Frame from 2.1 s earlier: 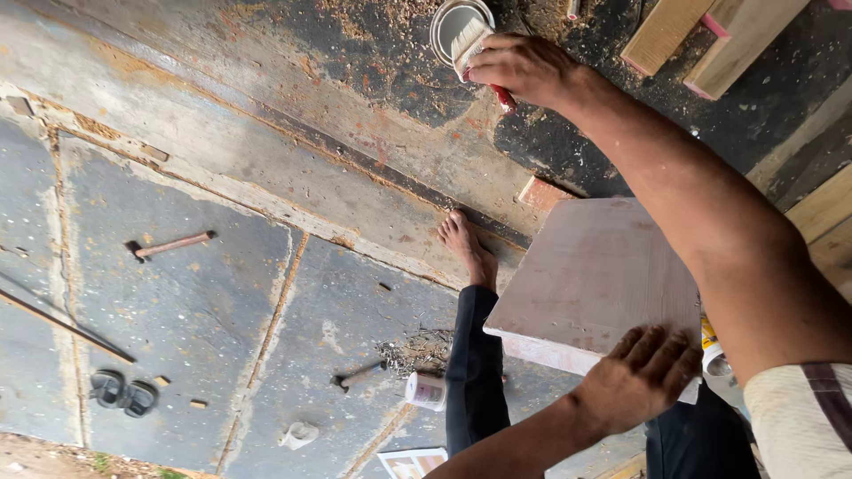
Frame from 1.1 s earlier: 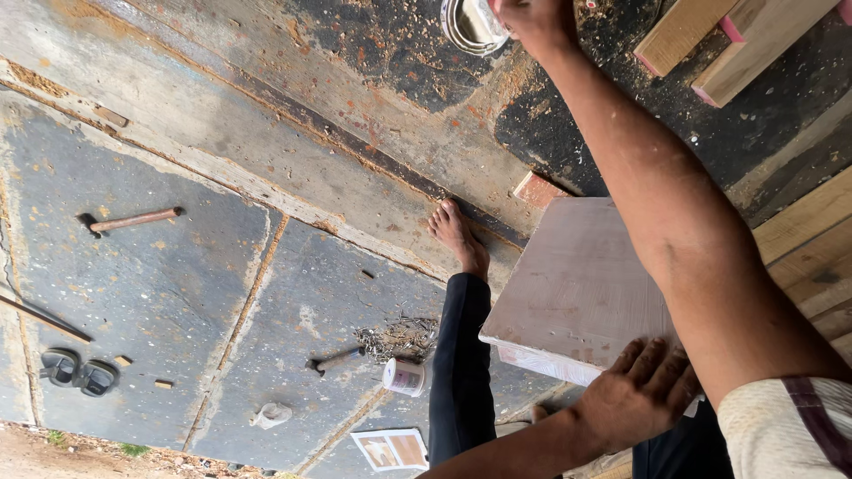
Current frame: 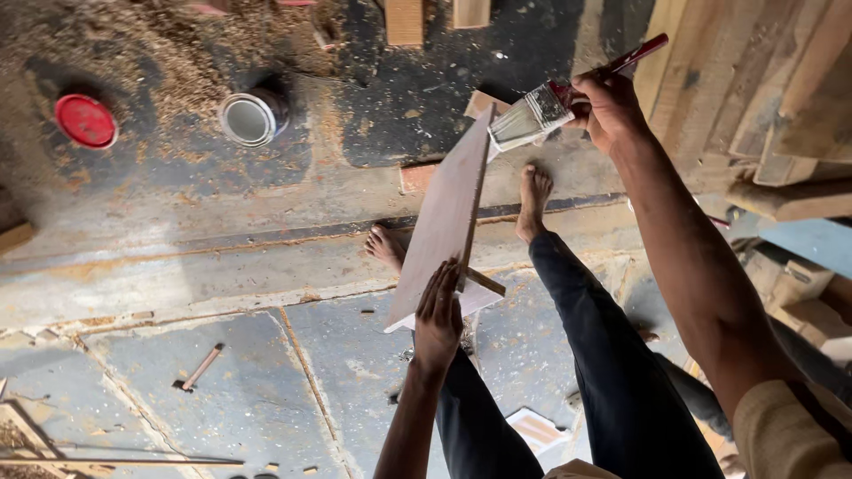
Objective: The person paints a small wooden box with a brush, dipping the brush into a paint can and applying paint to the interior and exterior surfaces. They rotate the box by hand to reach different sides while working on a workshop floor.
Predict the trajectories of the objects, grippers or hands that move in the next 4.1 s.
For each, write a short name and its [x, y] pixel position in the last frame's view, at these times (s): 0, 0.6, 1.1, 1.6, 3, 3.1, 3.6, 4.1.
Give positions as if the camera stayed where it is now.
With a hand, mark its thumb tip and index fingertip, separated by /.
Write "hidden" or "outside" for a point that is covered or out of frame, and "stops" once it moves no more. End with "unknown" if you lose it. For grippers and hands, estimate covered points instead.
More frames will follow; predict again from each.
red-handled paintbrush: [562, 98] [548, 100] [540, 108] [536, 106] [519, 119] [524, 142] [549, 104] [548, 190]
small wooden box: [446, 226] [486, 210] [483, 213] [481, 211] [477, 215] stops
left hand: [451, 292]/[455, 269] [497, 293]/[499, 269] [497, 294]/[501, 272] [498, 295]/[503, 274] [492, 301]/[495, 281] stops
right hand: [571, 82]/[573, 84] [558, 76]/[571, 80] [549, 81]/[557, 85] [546, 82]/[561, 75] [517, 134]/[519, 125] [522, 152]/[522, 144] [554, 99]/[556, 95] [550, 180]/[553, 182]

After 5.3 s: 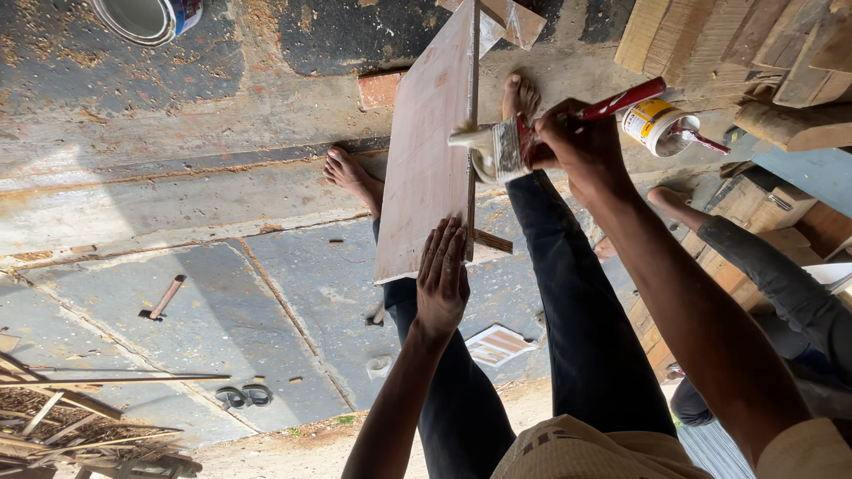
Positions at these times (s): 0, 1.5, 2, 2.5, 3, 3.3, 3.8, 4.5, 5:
red-handled paintbrush: [530, 138] [560, 93] [557, 189] [578, 237] [563, 216] [559, 227] [538, 193] [532, 158] [380, 86]
small wooden box: [431, 149] [434, 145] [439, 140] [442, 134] [444, 138] [441, 141] [433, 143] [423, 156] [402, 177]
left hand: [457, 251]/[462, 228] [458, 247]/[452, 221] [461, 233]/[433, 210] [463, 234]/[436, 208] [468, 231]/[442, 207] [466, 229]/[439, 202] [476, 231]/[426, 206] [490, 236]/[429, 205] [477, 244]/[408, 195]
right hand: [538, 125]/[540, 127] [570, 75]/[572, 87] [578, 190]/[586, 185] [582, 209]/[586, 209] [584, 206]/[589, 207] [584, 203]/[584, 202] [551, 203]/[559, 199] [525, 138]/[550, 142] [372, 98]/[375, 85]

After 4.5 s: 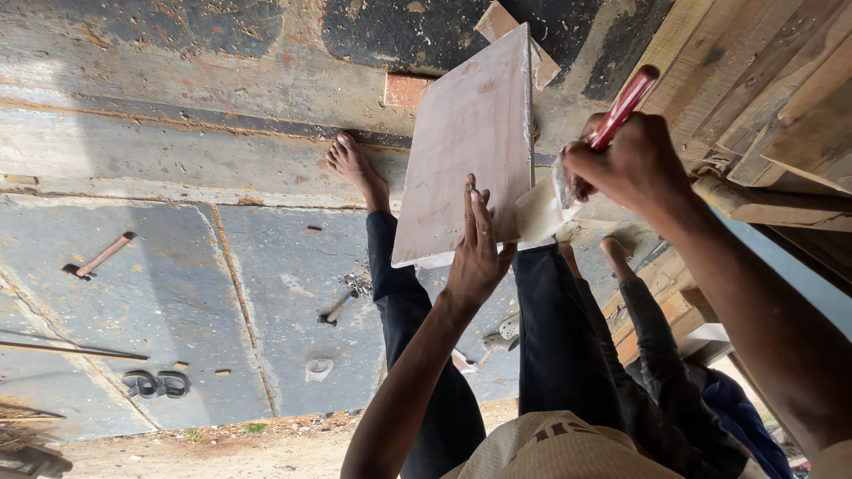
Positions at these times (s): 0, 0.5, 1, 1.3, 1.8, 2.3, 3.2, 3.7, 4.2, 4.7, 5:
red-handled paintbrush: [575, 173] [490, 76] outside outside outside outside outside [497, 39] [566, 186] [596, 207] [580, 209]
small wooden box: [473, 153] [449, 168] [396, 164] [382, 163] [400, 157] [382, 166] [396, 159] [441, 176] [473, 139] stops
left hand: [511, 238]/[477, 195] [500, 243]/[458, 184] [479, 225]/[440, 148] [461, 218]/[438, 157] [479, 216]/[472, 179] [464, 208]/[441, 151] [476, 220]/[417, 146] [466, 231]/[450, 185] [458, 226]/[451, 191] [449, 224]/[444, 191] [445, 225]/[440, 192]
right hand: [575, 154]/[592, 162] [477, 85]/[485, 74] outside outside outside outside outside [512, 17]/[512, 27] [592, 192]/[580, 177] [593, 203]/[584, 189] [584, 209]/[578, 196]

